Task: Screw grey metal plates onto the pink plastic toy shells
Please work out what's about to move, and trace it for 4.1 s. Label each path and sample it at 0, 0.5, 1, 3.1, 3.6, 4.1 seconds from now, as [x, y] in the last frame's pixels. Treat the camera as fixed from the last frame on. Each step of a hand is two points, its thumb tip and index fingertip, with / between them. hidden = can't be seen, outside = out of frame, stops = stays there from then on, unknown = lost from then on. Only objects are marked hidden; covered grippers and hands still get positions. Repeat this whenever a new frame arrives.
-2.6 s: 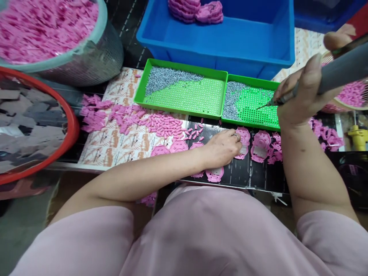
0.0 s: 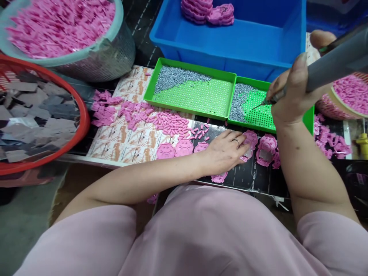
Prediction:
grey electric screwdriver: hidden [311, 72] [314, 142] hidden hidden [310, 146]
left hand: [244, 162]/[248, 146] [242, 165]/[249, 150] [242, 164]/[250, 150] [231, 149]/[231, 145] stops

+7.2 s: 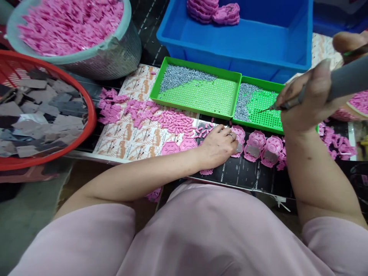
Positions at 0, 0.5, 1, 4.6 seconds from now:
grey electric screwdriver: [331, 84] [311, 71] [309, 138] [289, 136]
left hand: [237, 149]/[233, 144] [233, 155]/[237, 145] [232, 162]/[240, 147] [235, 159]/[242, 147]
right hand: [312, 58]/[310, 48] [293, 63]/[297, 57] [315, 119]/[309, 99] [267, 127]/[281, 106]

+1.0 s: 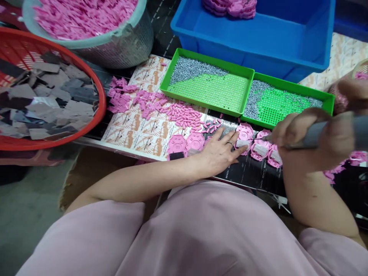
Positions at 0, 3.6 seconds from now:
grey electric screwdriver: [331, 135] [313, 131]
right hand: [340, 115]/[334, 93] [288, 121]/[306, 98]

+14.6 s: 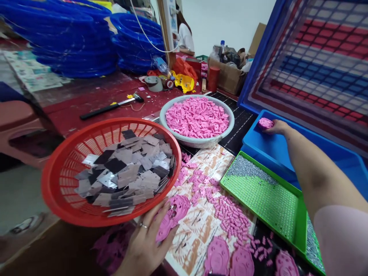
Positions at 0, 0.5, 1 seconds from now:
left hand: [173, 224]/[169, 203] [172, 222]/[170, 202] [182, 225]/[175, 201]

